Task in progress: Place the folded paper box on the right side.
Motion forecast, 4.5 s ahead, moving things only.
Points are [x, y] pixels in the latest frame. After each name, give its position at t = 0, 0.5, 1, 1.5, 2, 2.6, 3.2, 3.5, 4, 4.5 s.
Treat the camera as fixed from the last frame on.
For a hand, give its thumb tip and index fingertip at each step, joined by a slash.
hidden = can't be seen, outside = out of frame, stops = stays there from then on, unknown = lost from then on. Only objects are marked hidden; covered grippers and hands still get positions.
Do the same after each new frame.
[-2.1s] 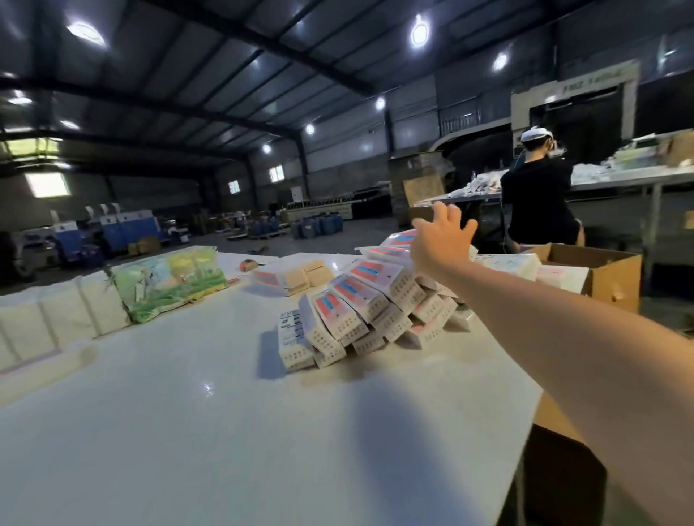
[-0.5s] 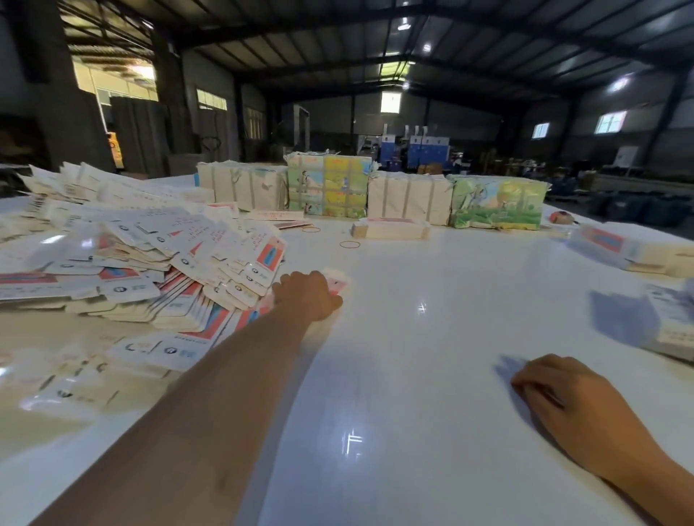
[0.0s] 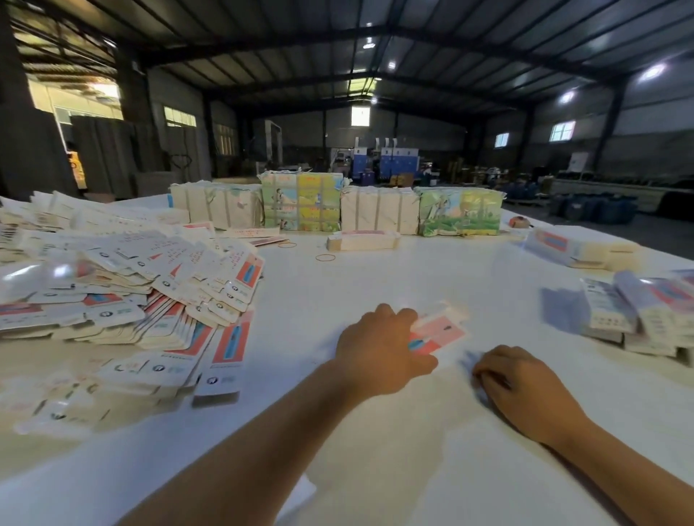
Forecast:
white and pink toothbrush paper box: [396, 350] [377, 380] [366, 372] [369, 367] [371, 376] [372, 387] [373, 375] stops
left hand: [435, 352]/[417, 316] [429, 375]/[417, 332] [418, 361]/[403, 308] [416, 360]/[403, 299] [410, 411]/[399, 347] [438, 397]/[427, 334] [439, 361]/[422, 298] [444, 374]/[423, 310] [441, 373]/[421, 308] [444, 379]/[428, 311]
right hand: [485, 380]/[480, 392] [481, 372]/[475, 376] [454, 344]/[438, 348] [450, 348]/[436, 335] [443, 339]/[445, 308] [457, 342]/[453, 354] [442, 329]/[455, 319] [441, 348]/[431, 356] [453, 334]/[430, 349] [464, 339]/[438, 344]

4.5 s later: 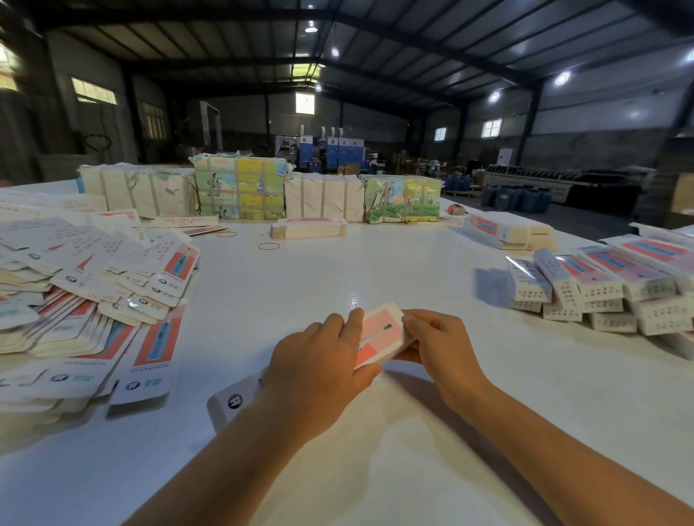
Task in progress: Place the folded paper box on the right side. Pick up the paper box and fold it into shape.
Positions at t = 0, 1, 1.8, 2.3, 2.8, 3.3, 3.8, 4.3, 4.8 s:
white and pink toothbrush paper box: [314, 365] [313, 362] [308, 328] [688, 137] outside hidden hidden hidden hidden
white and pink toothbrush paper box: [154, 348] [154, 348] [154, 348] [154, 348] [154, 348] [154, 348] [155, 353] [155, 358] [368, 343]
left hand: [389, 360]/[372, 293] [385, 342]/[361, 285] [372, 357]/[365, 316] unknown
right hand: [408, 319]/[383, 325] [401, 312]/[378, 314] [365, 355]/[364, 307] outside [667, 196]/[666, 174] [399, 352]/[394, 358] [401, 346]/[405, 360] [404, 349]/[408, 362] [432, 317]/[415, 327]

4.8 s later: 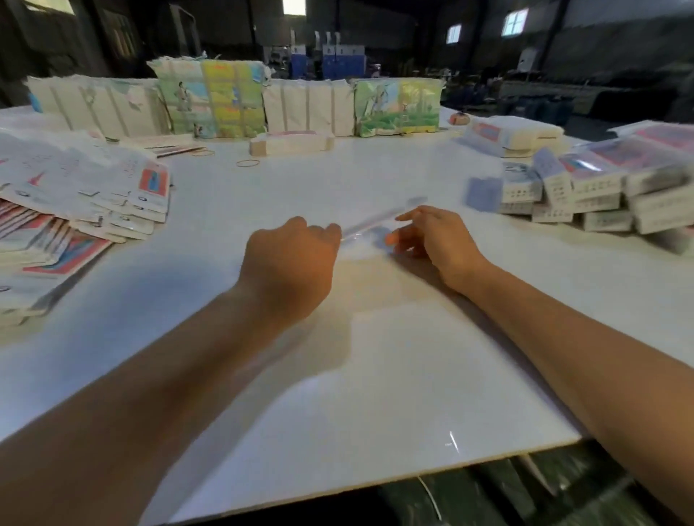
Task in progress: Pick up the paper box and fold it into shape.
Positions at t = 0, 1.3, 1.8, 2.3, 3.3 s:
white and pink toothbrush paper box: [331, 241] [291, 247] [298, 261] [293, 260] [300, 257]
left hand: [304, 249]/[315, 253] [352, 249]/[307, 229] [362, 267]/[321, 236] [358, 265]/[318, 235] [365, 256]/[320, 225]
right hand: [409, 217]/[390, 229] [387, 227]/[363, 210] [385, 229]/[375, 231] [382, 231]/[387, 247] [396, 227]/[376, 214]

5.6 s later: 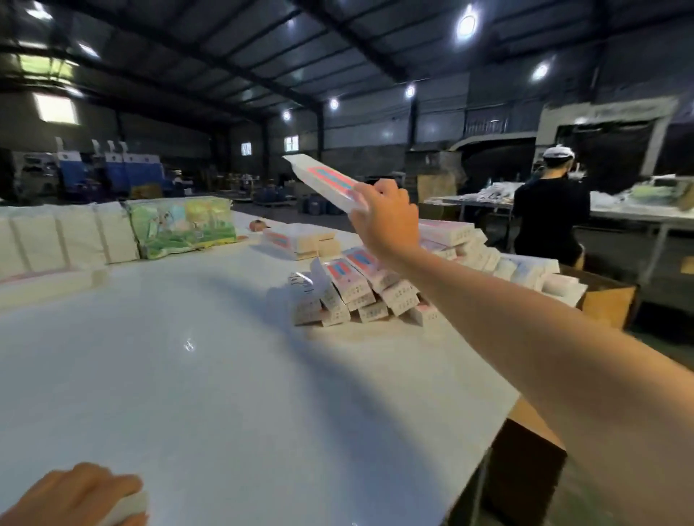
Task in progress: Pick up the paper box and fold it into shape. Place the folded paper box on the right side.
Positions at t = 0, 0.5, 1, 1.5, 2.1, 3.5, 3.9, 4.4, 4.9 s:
white and pink toothbrush paper box: [331, 185] [425, 234] hidden hidden hidden hidden hidden hidden hidden
white and pink toothbrush paper box: outside outside outside outside outside [12, 524] outside outside outside
right hand: [357, 207]/[355, 190] [355, 208]/[348, 211] [131, 461]/[127, 473] [105, 455]/[131, 466] [67, 456]/[111, 458] [173, 375]/[158, 381] [141, 403]/[108, 407] [141, 409]/[117, 429] [130, 396]/[187, 331]

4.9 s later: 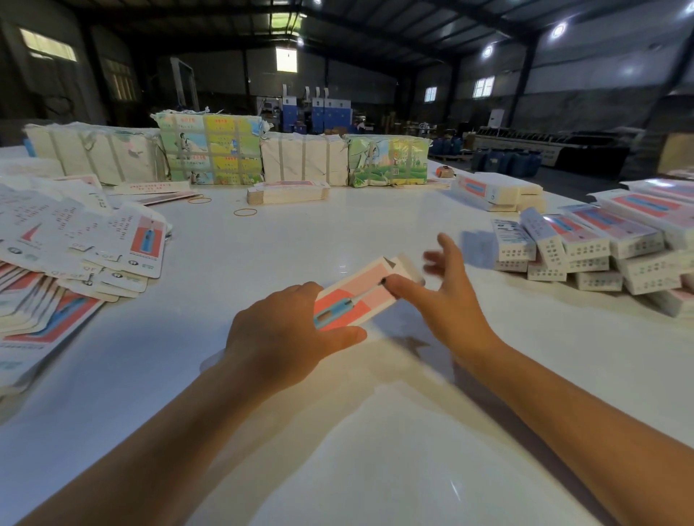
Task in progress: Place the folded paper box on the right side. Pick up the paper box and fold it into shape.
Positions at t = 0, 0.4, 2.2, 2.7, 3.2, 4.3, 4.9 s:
white and pink toothbrush paper box: [309, 321] [313, 328] [311, 329] [682, 99] outside hidden hidden
white and pink toothbrush paper box: [139, 241] [139, 241] hidden hidden hidden [131, 245] [199, 207]
left hand: [364, 324]/[332, 303] [378, 327]/[345, 298] unknown
right hand: [390, 273]/[426, 238] [390, 275]/[383, 288] [371, 336]/[354, 280] outside [662, 145]/[656, 131] [368, 299]/[367, 324] [379, 314]/[375, 321]

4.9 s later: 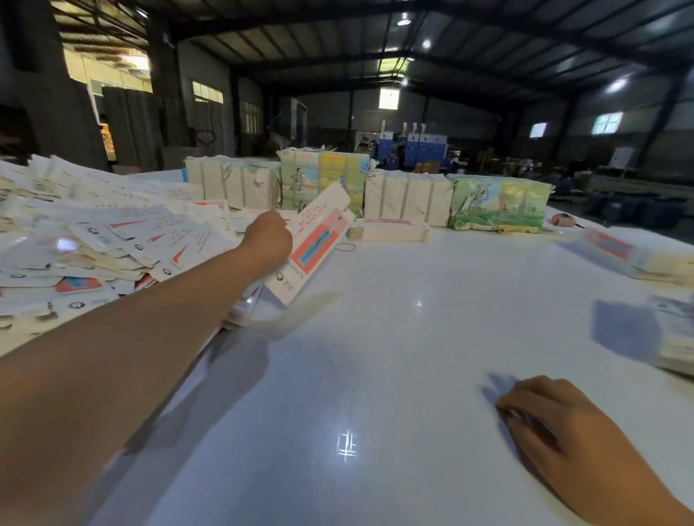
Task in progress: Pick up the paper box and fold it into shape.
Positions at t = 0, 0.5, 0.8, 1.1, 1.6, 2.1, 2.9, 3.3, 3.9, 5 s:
white and pink toothbrush paper box: [309, 243] [452, 423] [446, 422] [440, 414] [422, 406] [421, 424] [427, 421] [432, 414] [414, 417] [408, 412]
left hand: [283, 233]/[286, 230] [389, 392]/[413, 408] [445, 409]/[426, 383] [508, 478]/[454, 364] [498, 439]/[438, 369] [507, 457]/[460, 377] [513, 451]/[457, 384] [520, 461]/[464, 368] [475, 457]/[434, 396] [499, 442]/[453, 366]
right hand: [506, 409]/[499, 416] [587, 372]/[563, 384] [558, 392]/[552, 406] [550, 382]/[539, 404] [541, 392]/[531, 399] [551, 398]/[542, 404] [530, 388]/[521, 410] [560, 384]/[531, 383] [492, 436]/[546, 344] [507, 432]/[533, 335]

